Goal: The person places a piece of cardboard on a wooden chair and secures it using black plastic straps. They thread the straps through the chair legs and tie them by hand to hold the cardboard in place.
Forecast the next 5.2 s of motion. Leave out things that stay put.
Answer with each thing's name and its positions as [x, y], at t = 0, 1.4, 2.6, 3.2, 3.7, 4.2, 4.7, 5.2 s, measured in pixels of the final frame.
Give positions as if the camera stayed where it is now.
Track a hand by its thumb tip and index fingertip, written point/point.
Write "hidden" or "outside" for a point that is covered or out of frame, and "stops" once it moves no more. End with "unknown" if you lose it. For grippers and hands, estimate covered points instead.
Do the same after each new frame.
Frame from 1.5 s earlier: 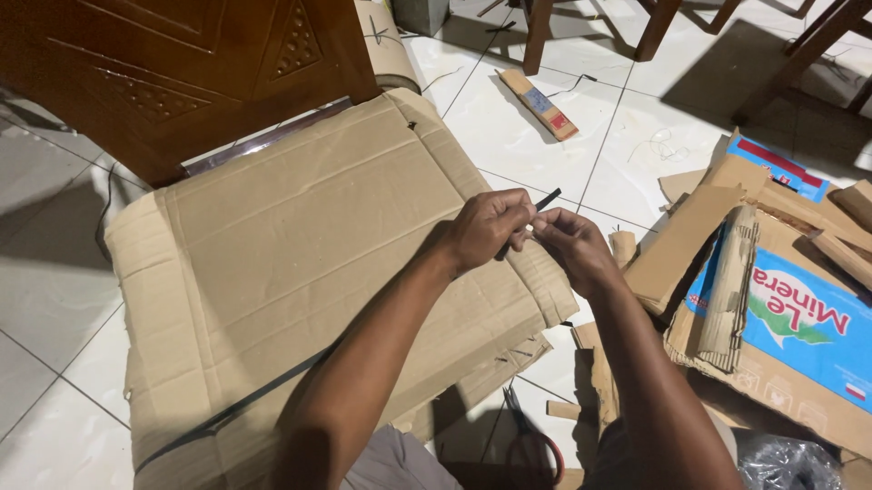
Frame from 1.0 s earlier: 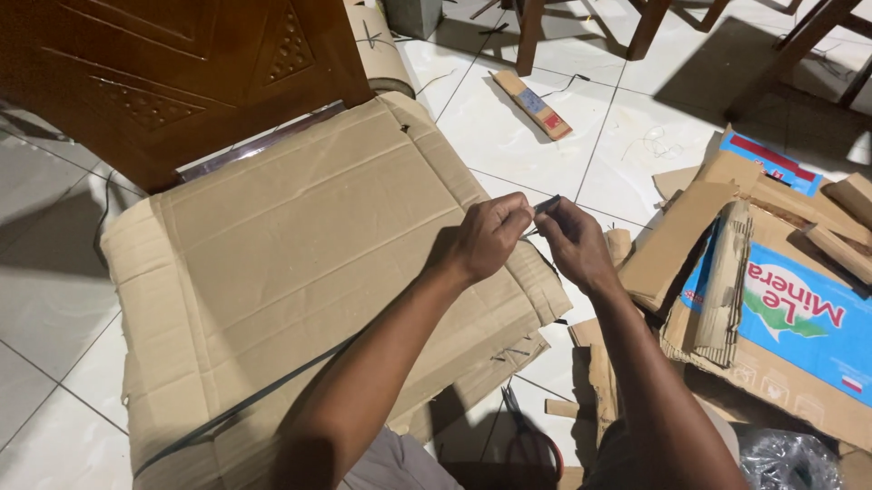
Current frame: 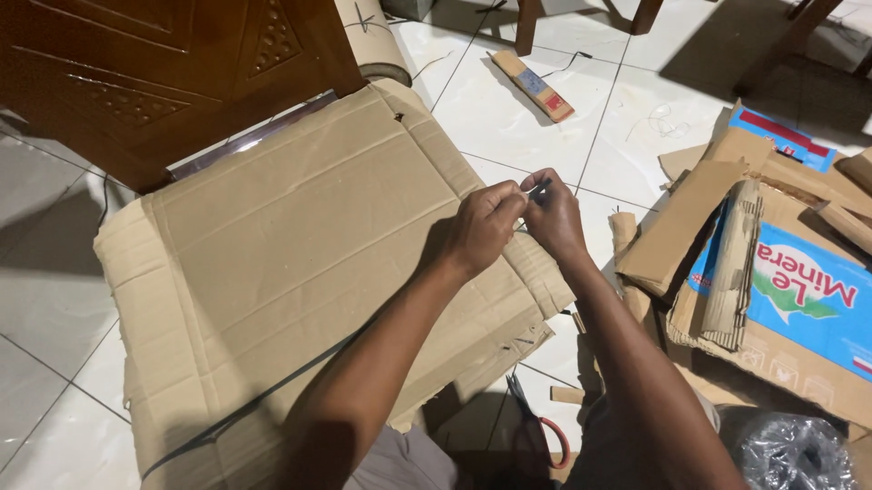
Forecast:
black plastic strap: [330, 353] [339, 351] [337, 346] [306, 366] [281, 386] [316, 359] [309, 365] [303, 372]
left hand: [523, 199]/[521, 225] [530, 208]/[526, 232] [537, 184]/[545, 198] [502, 245]/[512, 226] [512, 230]/[492, 235] [508, 230]/[499, 232] [503, 239]/[499, 237] [511, 226]/[509, 221]
right hand: [516, 200]/[521, 192] [518, 219]/[523, 222] [510, 211]/[511, 206] [504, 209]/[502, 198] [505, 208]/[504, 192] [530, 213]/[533, 233] [537, 224]/[532, 230] [518, 230]/[514, 235]

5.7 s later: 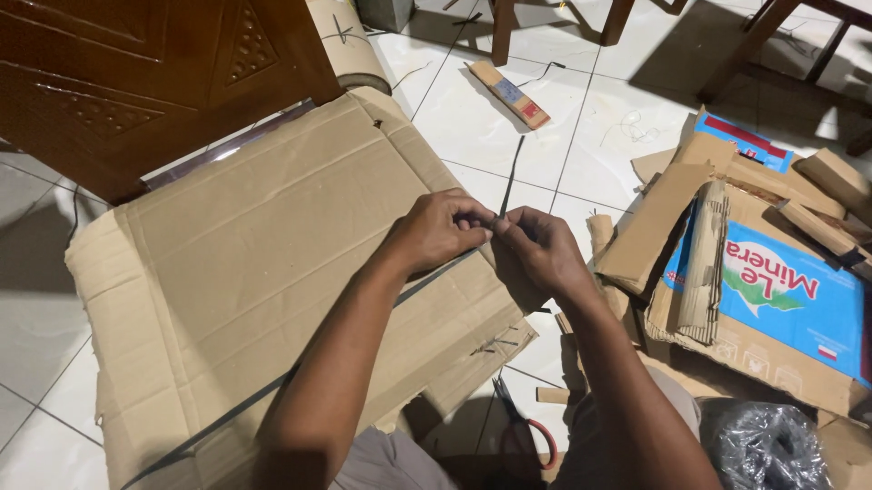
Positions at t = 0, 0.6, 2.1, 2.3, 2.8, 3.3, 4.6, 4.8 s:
black plastic strap: [283, 382] [296, 377] [289, 380] [291, 377] [291, 376] [291, 378] [297, 375] [302, 376]
left hand: [482, 239]/[489, 230] [488, 238]/[485, 237] [481, 238]/[490, 232] [483, 235]/[488, 233] [478, 220]/[474, 224] [476, 217]/[478, 219] [470, 210]/[483, 206] [475, 210]/[488, 206]
right hand: [498, 227]/[496, 236] [499, 235]/[509, 227] [511, 226]/[508, 235] [507, 224]/[505, 231] [509, 227]/[510, 231] [517, 242]/[515, 242] [558, 244]/[564, 233] [564, 265]/[567, 255]

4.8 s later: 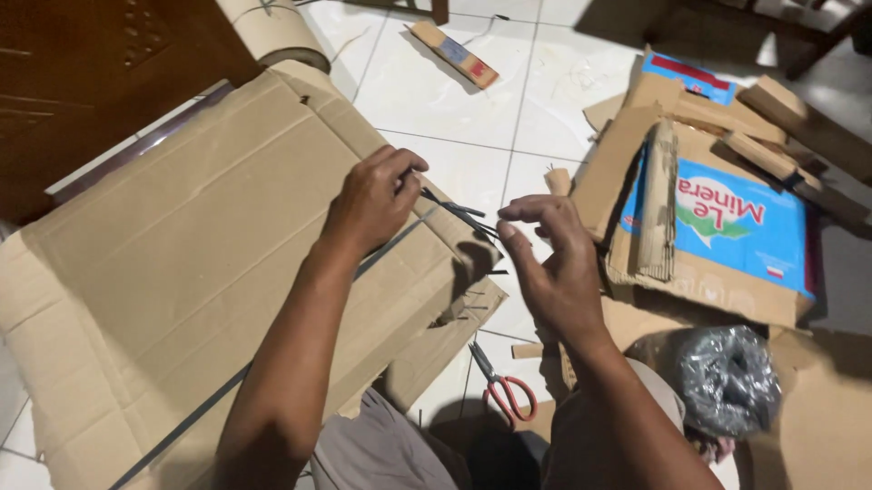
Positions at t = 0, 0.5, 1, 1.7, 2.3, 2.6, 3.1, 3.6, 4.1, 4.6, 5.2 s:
black plastic strap: [243, 374] [258, 371] [231, 331] stops
black plastic strap: hidden hidden hidden hidden [300, 488] [303, 481] outside outside outside outside [328, 485]
left hand: [410, 181]/[423, 175] [433, 180]/[448, 167] [521, 351]/[526, 350] outside outside outside outside outside outside outside outside
right hand: [499, 228]/[503, 217] [587, 350]/[588, 336] [537, 364]/[539, 358] [382, 442]/[386, 438] [361, 472]/[366, 458] [380, 474]/[386, 457] [367, 475]/[372, 461] outside [321, 484]/outside outside [420, 387]/[433, 401]

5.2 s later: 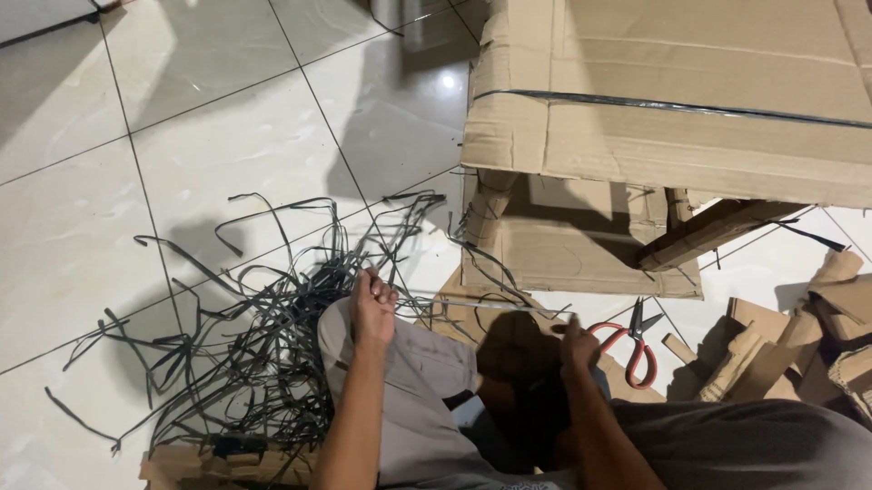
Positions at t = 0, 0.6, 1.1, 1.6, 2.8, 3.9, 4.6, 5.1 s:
black plastic strap: [470, 302] [483, 292] [452, 303] [456, 306] [548, 327] [575, 292] [508, 288] [481, 252]
wooden chair with cardboard-covered seat: [688, 61] [688, 61] [688, 61] [688, 61] [688, 61] [652, 56] [670, 62] [671, 64]
left hand: [360, 271]/[374, 272] [459, 299]/[466, 291] [381, 267]/[391, 266] [392, 270]/[410, 273] [518, 271]/[518, 269] [494, 206]/[457, 171] [500, 219]/[488, 196] [450, 163]/[454, 156]
right hand: [568, 315]/[559, 334] [519, 309]/[518, 295] [512, 312]/[508, 325] [519, 324]/[530, 305] [639, 352]/[631, 352] [576, 332]/[575, 326] [552, 251]/[550, 241] [521, 198]/[520, 198]

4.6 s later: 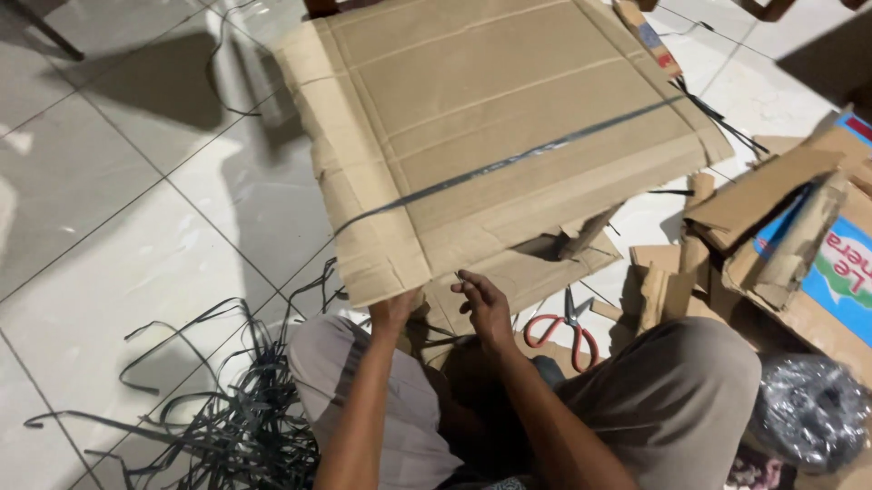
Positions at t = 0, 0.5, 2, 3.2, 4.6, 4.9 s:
black plastic strap: [443, 333] [406, 309] [529, 255] [573, 240] [452, 312] [689, 93]
left hand: [409, 273]/[390, 256] [342, 241]/[344, 232] [607, 260]/[604, 282] [545, 221]/[541, 220] [472, 276]/[476, 269] [449, 285]/[461, 286]
right hand: [465, 284]/[462, 273] [420, 246]/[420, 245] [606, 267]/[605, 273] [654, 186]/[644, 193] [712, 134]/[697, 133] [694, 114]/[681, 111]

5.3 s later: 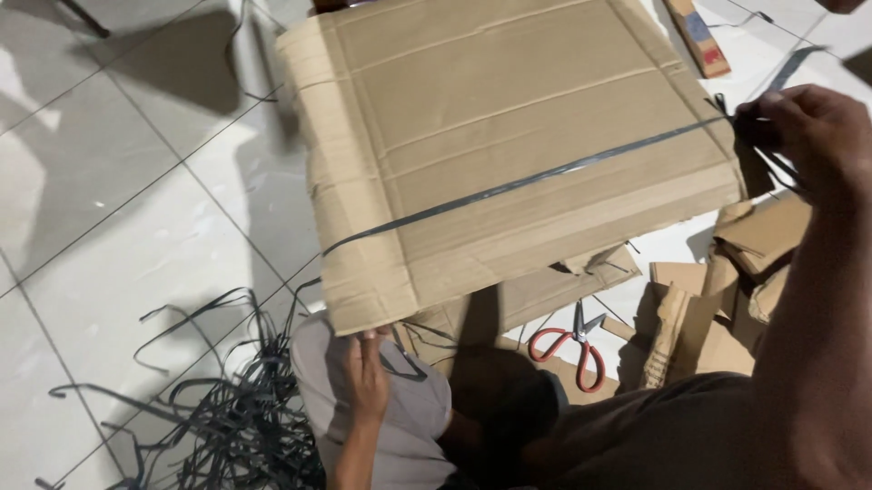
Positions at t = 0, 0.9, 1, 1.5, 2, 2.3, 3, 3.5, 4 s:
black plastic strap: [779, 79] [732, 41] [387, 64] [402, 140] [459, 122] [453, 124] [445, 135] stops
left hand: [366, 336]/[385, 331] [335, 101]/[342, 116] [380, 100]/[379, 117] [574, 73]/[544, 107] [641, 64]/[634, 74] [647, 71]/[653, 71] [659, 73]/[648, 78] [638, 86]/[630, 99] [642, 74]/[660, 59]
right hand: [771, 101]/[761, 108] [684, 94]/[686, 92] [678, 93]/[681, 94] [672, 100]/[678, 103] [663, 105]/[670, 103] [666, 102]/[678, 96] [697, 61]/[698, 66] [674, 72]/[676, 52] [677, 62]/[690, 50]

